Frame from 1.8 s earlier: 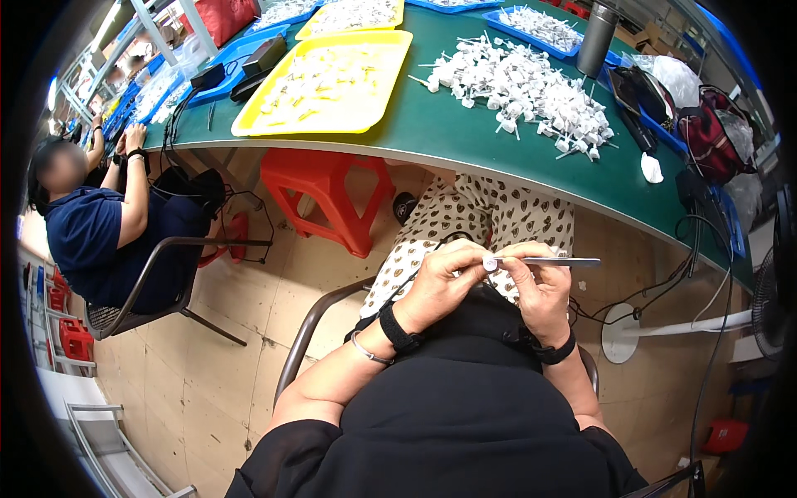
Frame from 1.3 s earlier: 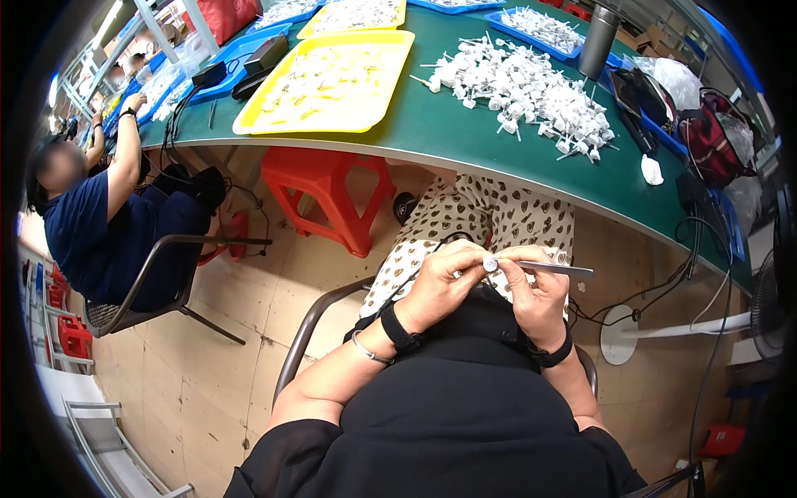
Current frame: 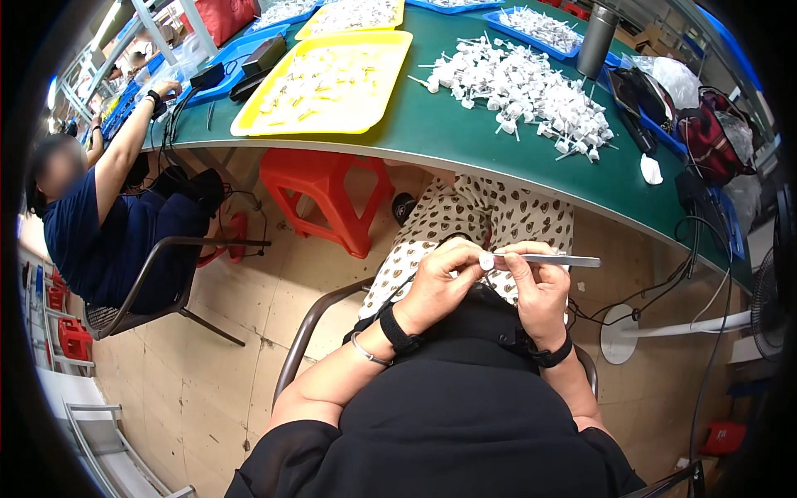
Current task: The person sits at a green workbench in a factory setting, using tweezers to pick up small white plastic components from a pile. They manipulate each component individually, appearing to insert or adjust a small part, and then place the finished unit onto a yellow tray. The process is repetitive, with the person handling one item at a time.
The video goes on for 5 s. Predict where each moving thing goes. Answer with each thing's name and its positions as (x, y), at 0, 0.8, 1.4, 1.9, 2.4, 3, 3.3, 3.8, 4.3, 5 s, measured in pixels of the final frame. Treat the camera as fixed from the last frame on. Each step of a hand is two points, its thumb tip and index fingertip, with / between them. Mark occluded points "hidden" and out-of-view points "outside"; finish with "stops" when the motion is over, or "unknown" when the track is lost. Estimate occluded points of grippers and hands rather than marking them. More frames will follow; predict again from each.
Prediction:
metal tweezers: (548, 259) (549, 259) (541, 267) (554, 253) (575, 374) (519, 480) (530, 480) (582, 297) (565, 287) (545, 259)
left hand: (486, 265)/(486, 260) (486, 267)/(488, 264) (486, 269)/(488, 264) (481, 262)/(485, 257) (479, 259)/(484, 244) (473, 260)/(479, 248) (468, 258)/(476, 248) (477, 262)/(481, 237) (480, 264)/(484, 249) (475, 262)/(482, 246)
right hand: (508, 254)/(502, 252) (508, 255)/(503, 255) (500, 264)/(499, 261) (519, 253)/(518, 240) (507, 393)/(518, 370) outside outside (530, 299)/(540, 274) (516, 281)/(522, 261) (509, 264)/(508, 246)

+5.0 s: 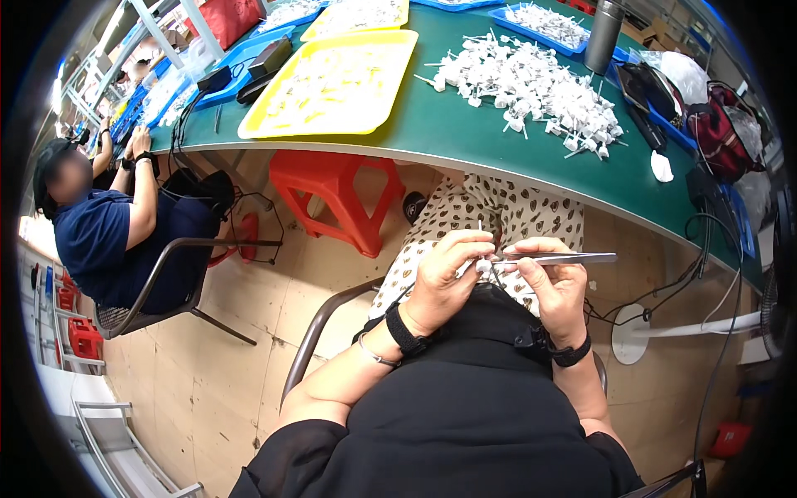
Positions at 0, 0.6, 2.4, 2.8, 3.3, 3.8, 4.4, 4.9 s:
small white plastic component: (438, 85) (438, 85) (495, 251) (497, 259) stops
left hand: (485, 262)/(491, 245) (353, 77)/(339, 53) (496, 261)/(499, 258) (494, 266)/(497, 261) stops
right hand: (519, 263)/(518, 246) (532, 254)/(529, 242) (534, 245)/(524, 235) (520, 254)/(519, 242) (514, 256)/(513, 251) (512, 258)/(511, 253) (517, 254)/(512, 252) (519, 253)/(514, 250)

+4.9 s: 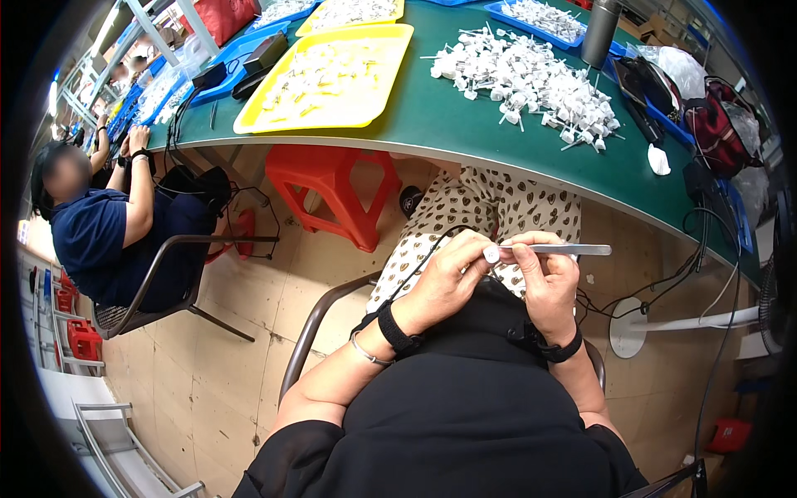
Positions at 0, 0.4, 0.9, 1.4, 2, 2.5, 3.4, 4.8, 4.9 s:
right hand: (516, 245)/(510, 242) (513, 247)/(510, 245) (512, 247)/(509, 247) (514, 248)/(508, 246) (506, 255)/(507, 249) (504, 256)/(505, 249) (504, 255)/(503, 247) (516, 245)/(510, 242) (516, 245)/(511, 241)

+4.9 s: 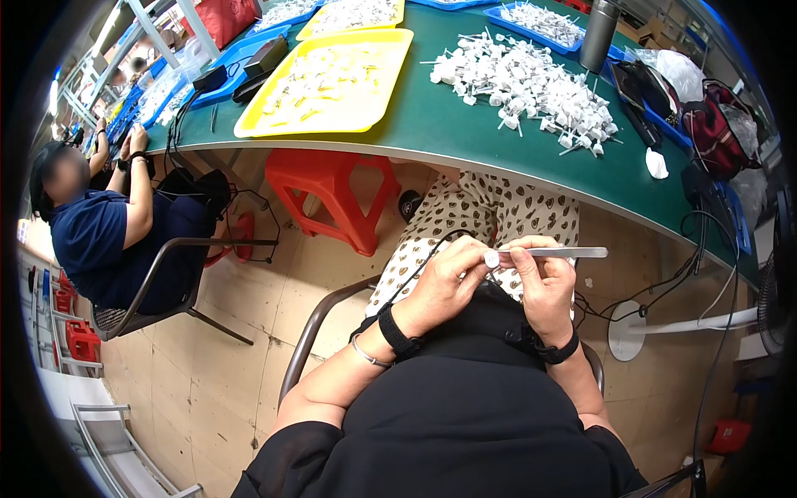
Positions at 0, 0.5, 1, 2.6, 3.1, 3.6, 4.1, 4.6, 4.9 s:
metal tweezers: (552, 251) (552, 252) (552, 253) (552, 252) (549, 261) (553, 260) (549, 261) (549, 259) (539, 272)
right hand: (515, 249)/(509, 245) (514, 249)/(509, 246) (512, 250)/(507, 247) (514, 249)/(508, 247) (507, 256)/(507, 253) (508, 256)/(506, 250) (503, 258)/(504, 251) (504, 257)/(504, 255) (497, 262)/(501, 257)

